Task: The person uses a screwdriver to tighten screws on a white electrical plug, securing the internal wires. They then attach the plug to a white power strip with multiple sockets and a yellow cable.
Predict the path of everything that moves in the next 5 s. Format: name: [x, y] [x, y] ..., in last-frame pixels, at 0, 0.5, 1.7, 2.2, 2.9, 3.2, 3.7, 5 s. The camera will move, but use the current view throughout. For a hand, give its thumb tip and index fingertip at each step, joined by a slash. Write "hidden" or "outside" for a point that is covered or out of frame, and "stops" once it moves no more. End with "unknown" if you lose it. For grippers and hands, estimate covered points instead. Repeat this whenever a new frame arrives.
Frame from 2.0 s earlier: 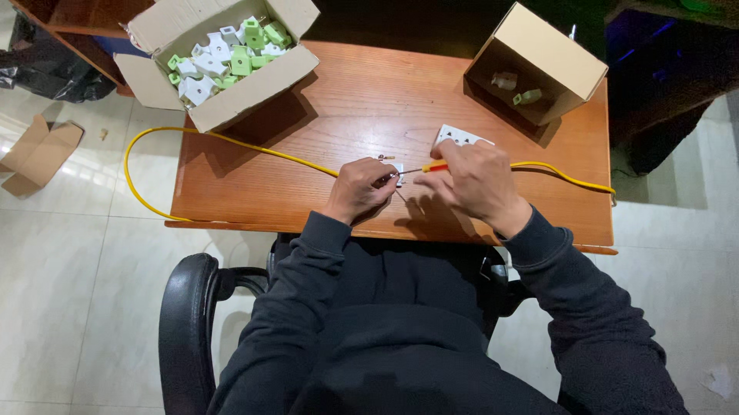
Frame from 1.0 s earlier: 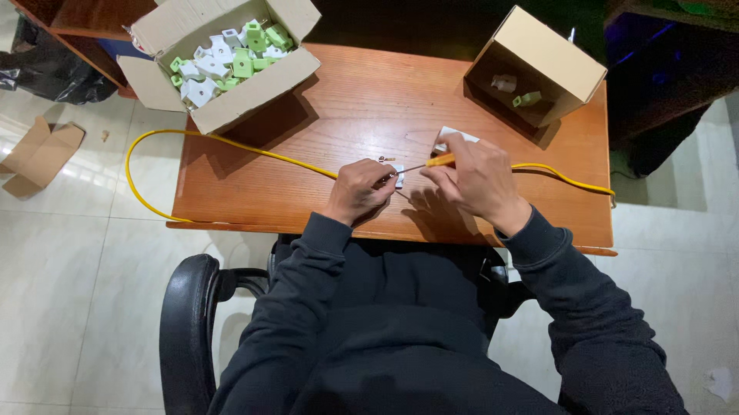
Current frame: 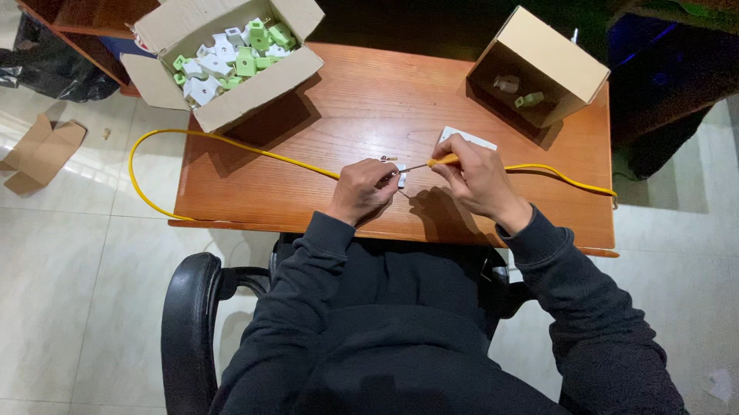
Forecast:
yellow and red screwdriver: [432, 163] [429, 167] [423, 174] [420, 176] [424, 171] [441, 157] [426, 173] [403, 165]
white plug body with prongs: [389, 175] [392, 173] [389, 174] [389, 174] [389, 174] [388, 173] [387, 175] [370, 163]
left hand: [397, 174]/[398, 174] [399, 174]/[400, 165] [396, 169]/[398, 163] [396, 171]/[398, 168] [395, 171]/[397, 170] [398, 167]/[398, 158] [403, 174]/[397, 145] [371, 152]/[373, 150]
right hand: [430, 166]/[438, 156] [428, 170]/[435, 163] [418, 178]/[423, 170] [414, 184]/[429, 172] [420, 176]/[444, 168] [438, 156]/[448, 152] [414, 176]/[410, 164] [399, 164]/[392, 150]

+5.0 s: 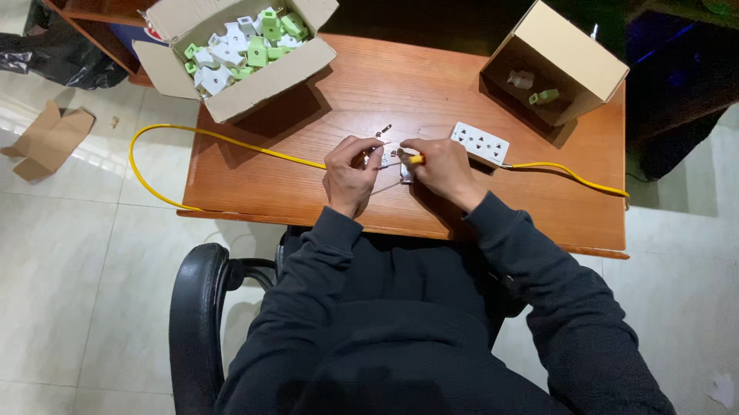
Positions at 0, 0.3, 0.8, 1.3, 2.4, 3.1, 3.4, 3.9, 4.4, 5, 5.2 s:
yellow and red screwdriver: [412, 160] [407, 153] [427, 171] [423, 173] [424, 175] [433, 160] [453, 155] [449, 160] [449, 160] [442, 160] [441, 161]
white plug body with prongs: [380, 158] [380, 159] [390, 163] [391, 164] [391, 166] [387, 167] [388, 167] [390, 168] [393, 171] stops
left hand: [382, 147]/[383, 145] [382, 145]/[384, 142] [398, 156]/[401, 152] [397, 160]/[403, 157] [403, 161]/[405, 158] [401, 162]/[400, 161] [400, 164]/[399, 163] [403, 163]/[400, 165] [405, 166]/[403, 168] [402, 167]/[406, 171] [398, 167]/[402, 170]
right hand: [408, 159]/[401, 145] [406, 159]/[405, 150] [431, 160]/[416, 151] [420, 158]/[416, 154] [413, 159]/[414, 156] [420, 167]/[426, 145] [454, 158]/[452, 151] [445, 162]/[452, 157] [452, 163]/[441, 157] [429, 173]/[445, 144] [429, 171]/[454, 153]

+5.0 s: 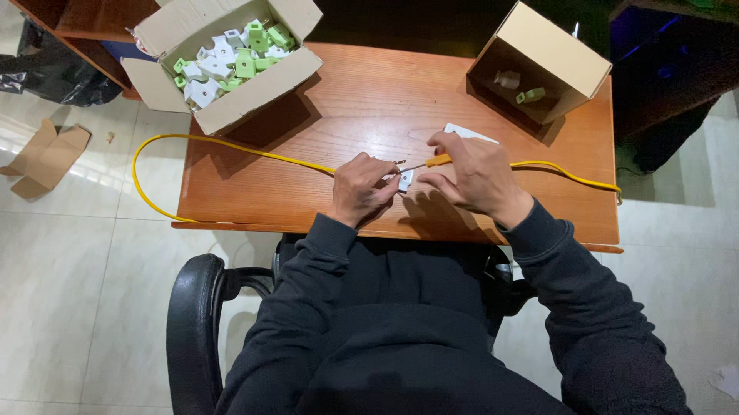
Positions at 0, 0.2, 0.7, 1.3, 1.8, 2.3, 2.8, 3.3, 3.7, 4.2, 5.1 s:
yellow and red screwdriver: [431, 163] [430, 164] [431, 160] [429, 162] [424, 161] [425, 158] [420, 160] [431, 141] [421, 158] [387, 147] [387, 147]
white plug body with prongs: [388, 176] [386, 175] [385, 176] [385, 175] [383, 174] [385, 173] [385, 174] [380, 168] [376, 167] [378, 170] [371, 164]
yellow cable: [234, 145] [233, 145] [233, 145] [233, 146] [231, 147] [232, 146] [232, 146] [229, 148] [227, 148] [228, 149] [213, 151]
left hand: [393, 171]/[396, 175] [389, 171]/[393, 174] [393, 172]/[394, 174] [394, 169]/[392, 171] [394, 168]/[389, 169] [395, 169]/[391, 168] [397, 169]/[391, 170] [391, 164]/[388, 161] [390, 163]/[389, 153] [391, 164]/[392, 160] [366, 163]/[366, 151]
right hand: [419, 176]/[433, 147] [419, 174]/[443, 156] [419, 172]/[433, 139] [423, 166]/[437, 152] [424, 164]/[444, 154] [421, 161]/[429, 145] [418, 162]/[434, 150] [432, 147]/[438, 141] [422, 169]/[422, 169] [402, 174]/[403, 153] [387, 169]/[393, 168]

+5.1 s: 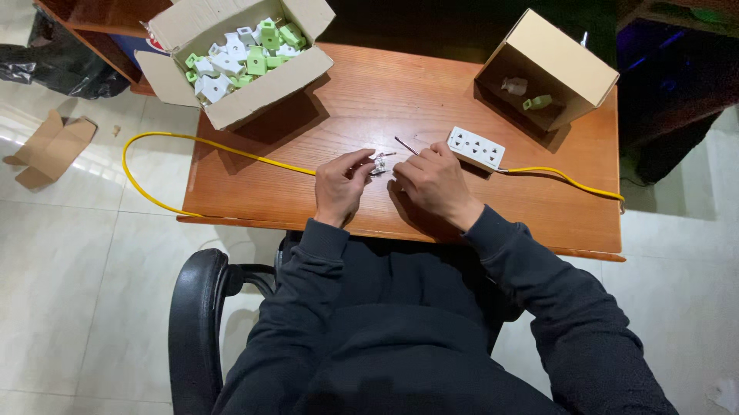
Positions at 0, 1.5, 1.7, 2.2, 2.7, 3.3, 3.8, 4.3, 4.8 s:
white plug cover: hidden hidden hidden hidden hidden hidden [400, 182] [389, 168] [383, 168]
left hand: [373, 163]/[373, 151] [373, 170]/[378, 165] [379, 171]/[380, 166] [381, 175]/[380, 164] [382, 175]/[381, 167] [382, 177]/[381, 168] [383, 177]/[382, 168] [378, 180]/[380, 156] [374, 183]/[376, 151]
right hand: [394, 170]/[399, 169] [387, 157]/[393, 164] [392, 158]/[393, 166] [392, 159]/[390, 166] [392, 172]/[392, 169] [399, 169]/[397, 172] [417, 179]/[410, 180] [402, 177]/[402, 168] [394, 175]/[388, 165]

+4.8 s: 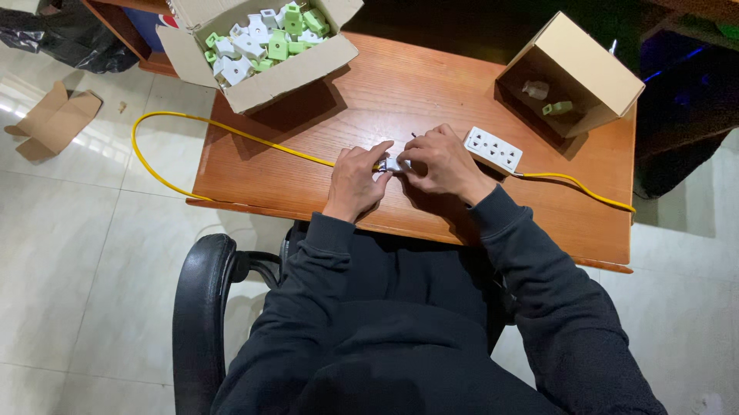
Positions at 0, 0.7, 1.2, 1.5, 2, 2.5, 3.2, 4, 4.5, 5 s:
yellow and red screwdriver: [415, 136] [415, 136] [415, 136] [415, 136] [415, 136] [415, 136] [428, 146] [439, 154] [460, 153] [458, 166]
white plug body with prongs: [388, 166] [388, 166] [391, 166] [390, 167] [389, 168] [388, 168] [402, 167] [378, 148] [403, 157] [406, 158]
white plug cover: [397, 164] [392, 163] [392, 165] [390, 166] [389, 167] [388, 167] [402, 166] [378, 149] [403, 158] [405, 159]
yellow cable: [236, 131] [236, 132] [234, 131] [234, 130] [234, 132] [233, 133] [244, 135] [242, 138] [253, 146] [257, 146]
left hand: [387, 178]/[392, 146] [386, 180]/[392, 148] [386, 168]/[389, 161] [386, 178]/[386, 167] [378, 168]/[383, 164] [383, 174]/[382, 165] [405, 176]/[400, 168] [381, 154]/[379, 147] [410, 170]/[402, 160] [411, 173]/[404, 162]
right hand: [407, 172]/[403, 161] [402, 173]/[395, 167] [398, 174]/[395, 168] [393, 173]/[392, 168] [394, 171]/[394, 171] [393, 174]/[393, 166] [405, 177]/[396, 142] [439, 173]/[440, 158] [460, 160]/[453, 154] [459, 172]/[445, 175]

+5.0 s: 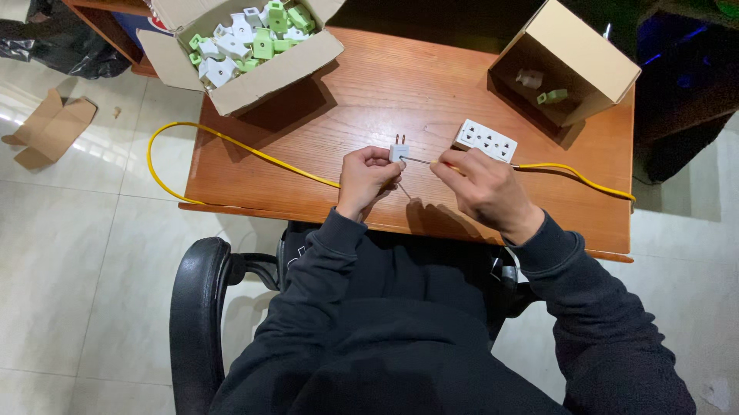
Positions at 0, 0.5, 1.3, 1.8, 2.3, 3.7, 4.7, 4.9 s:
right hand: [451, 166]/[437, 170] [446, 173]/[420, 172] [434, 172]/[444, 154] [430, 173]/[455, 166] [432, 171]/[461, 162] [436, 172]/[446, 155] [433, 173]/[447, 168] [432, 174]/[452, 168]

